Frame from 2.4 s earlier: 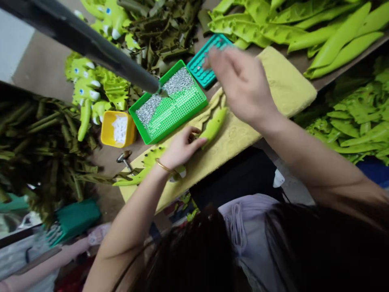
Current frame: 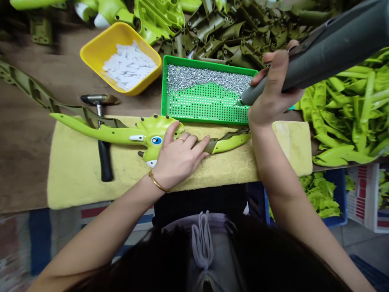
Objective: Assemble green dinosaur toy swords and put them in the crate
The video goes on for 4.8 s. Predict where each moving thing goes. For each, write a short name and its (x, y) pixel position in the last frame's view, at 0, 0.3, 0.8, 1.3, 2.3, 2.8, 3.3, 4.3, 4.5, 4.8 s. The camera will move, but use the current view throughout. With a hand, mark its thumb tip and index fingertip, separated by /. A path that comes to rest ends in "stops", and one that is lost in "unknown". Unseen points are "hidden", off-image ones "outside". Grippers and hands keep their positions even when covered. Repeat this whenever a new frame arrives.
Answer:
green dinosaur toy sword: (159, 140) (159, 140) (159, 137) (161, 140) (164, 137) (165, 137) (165, 140) (177, 141) (178, 139) (181, 141)
gray electric screwdriver: (319, 57) (302, 63) (305, 147) (289, 139) (332, 91) (286, 124) (296, 54) (252, 177) hidden (285, 28)
left hand: (208, 151)/(209, 138) (208, 152)/(210, 140) (208, 151)/(205, 141) (208, 150)/(207, 141) (212, 150)/(211, 139) (211, 149)/(209, 138) (152, 150)/(147, 143) (172, 156)/(160, 154) (171, 156)/(162, 155) (183, 165)/(167, 153)
right hand: (286, 44)/(279, 37) (279, 55)/(279, 42) (305, 128)/(304, 93) (247, 149)/(260, 114) (319, 82)/(322, 50) (237, 138)/(250, 100) (272, 47)/(274, 37) (214, 178)/(220, 130) (217, 183)/(219, 138) (275, 17)/(271, 15)

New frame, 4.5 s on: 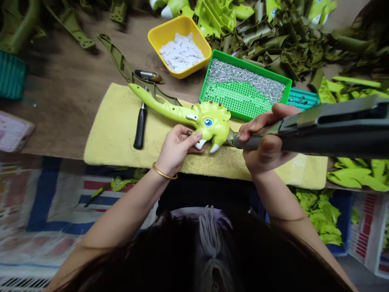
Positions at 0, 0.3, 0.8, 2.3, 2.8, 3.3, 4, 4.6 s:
green dinosaur toy sword: (211, 123) (211, 127) (212, 127) (218, 130) (220, 128) (219, 130) (220, 131) (222, 133)
gray electric screwdriver: (322, 130) (348, 41) (329, 50) (317, 43) (299, 66) (271, 103) (312, 36) (277, 73)
left hand: (206, 135)/(192, 135) (210, 147)/(196, 135) (210, 148)/(197, 136) (212, 150)/(203, 138) (214, 151)/(204, 136) (215, 152)/(204, 139) (183, 125)/(167, 121) (190, 119)/(180, 117)
right hand: (271, 146)/(285, 108) (339, 30)/(330, 30) (321, 38)/(319, 34) (299, 44)/(308, 30) unknown

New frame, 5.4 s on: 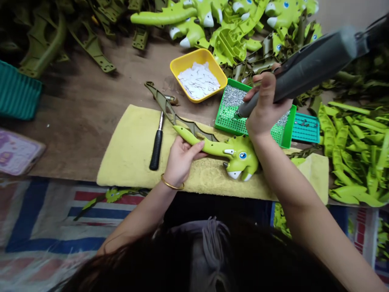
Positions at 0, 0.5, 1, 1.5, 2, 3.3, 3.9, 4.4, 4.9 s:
green dinosaur toy sword: (243, 156) (243, 156) (243, 158) (233, 160) (239, 156) (232, 156) (245, 162) (80, 259) (86, 212)
gray electric screwdriver: (301, 73) (302, 72) hidden hidden (279, 63) hidden outside (325, 93) (325, 93)
left hand: (207, 142)/(195, 137) (206, 142)/(195, 136) (207, 143)/(195, 137) (207, 142)/(194, 137) (193, 132)/(183, 129) (196, 134)/(184, 135) (229, 166)/(223, 146) (43, 291)/(26, 283) (76, 243)/(68, 231)
right hand: (270, 74)/(267, 77) (266, 82)/(264, 81) (300, 82)/(294, 67) (226, 146)/(236, 112) (257, 71)/(253, 64) (161, 105)/(175, 90) (342, 83)/(350, 73) unknown

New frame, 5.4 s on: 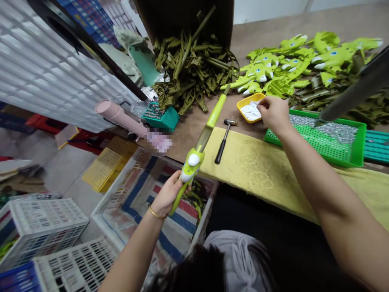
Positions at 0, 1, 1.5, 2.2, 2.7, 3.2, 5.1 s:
green dinosaur toy sword: (193, 164) (203, 159) (193, 170) (188, 193) (185, 190) (198, 181) (183, 200)
black-handled hammer: (224, 140) (224, 140) (226, 138) (233, 162) (230, 139) (220, 171) (244, 152)
small white tab: (258, 104) (206, 169) (200, 181) hidden hidden hidden hidden
left hand: (188, 177)/(188, 177) (200, 169)/(204, 183) (187, 180)/(190, 189) (185, 205)/(180, 203) (179, 202)/(175, 198) (195, 193)/(190, 191) (198, 210)/(195, 207)
right hand: (256, 110)/(253, 109) (206, 171)/(208, 167) (214, 155)/(221, 149) (244, 186)/(240, 169) (239, 170)/(237, 152) (232, 194)/(227, 180) (247, 172)/(251, 159)

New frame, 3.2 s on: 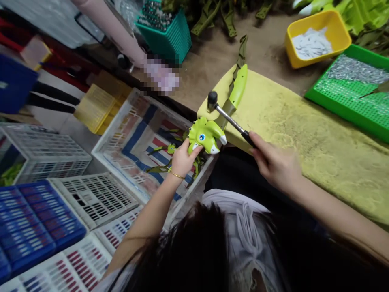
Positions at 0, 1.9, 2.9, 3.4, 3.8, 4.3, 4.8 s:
green dinosaur toy sword: (205, 135) (182, 154) hidden hidden hidden hidden hidden
black-handled hammer: (237, 127) (269, 111) (240, 110) stops
left hand: (201, 146)/(195, 144) (196, 166)/(194, 163) unknown
right hand: (251, 151)/(247, 136) (273, 131)/(280, 118) (332, 247)/(332, 249) outside outside outside outside

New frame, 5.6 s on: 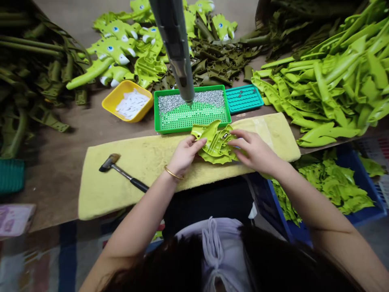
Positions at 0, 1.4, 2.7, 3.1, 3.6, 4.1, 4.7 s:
lime green dinosaur shell half: (216, 143) (213, 150) (224, 147) (219, 148) (218, 149) (217, 147) (211, 151)
olive green wing blade: hidden hidden (159, 148) (160, 148) (160, 141) (164, 140) (157, 150)
left hand: (210, 140)/(206, 140) (65, 121)/(60, 109) (215, 150)/(214, 140) (213, 152)/(214, 140) (212, 150)/(216, 141) (166, 153)/(160, 149) (155, 152)/(153, 165)
right hand: (237, 150)/(228, 145) (218, 152)/(224, 150) (230, 143)/(227, 137) (221, 146)/(217, 141) (220, 146)/(217, 141) (223, 145)/(219, 139) (215, 150)/(211, 144)

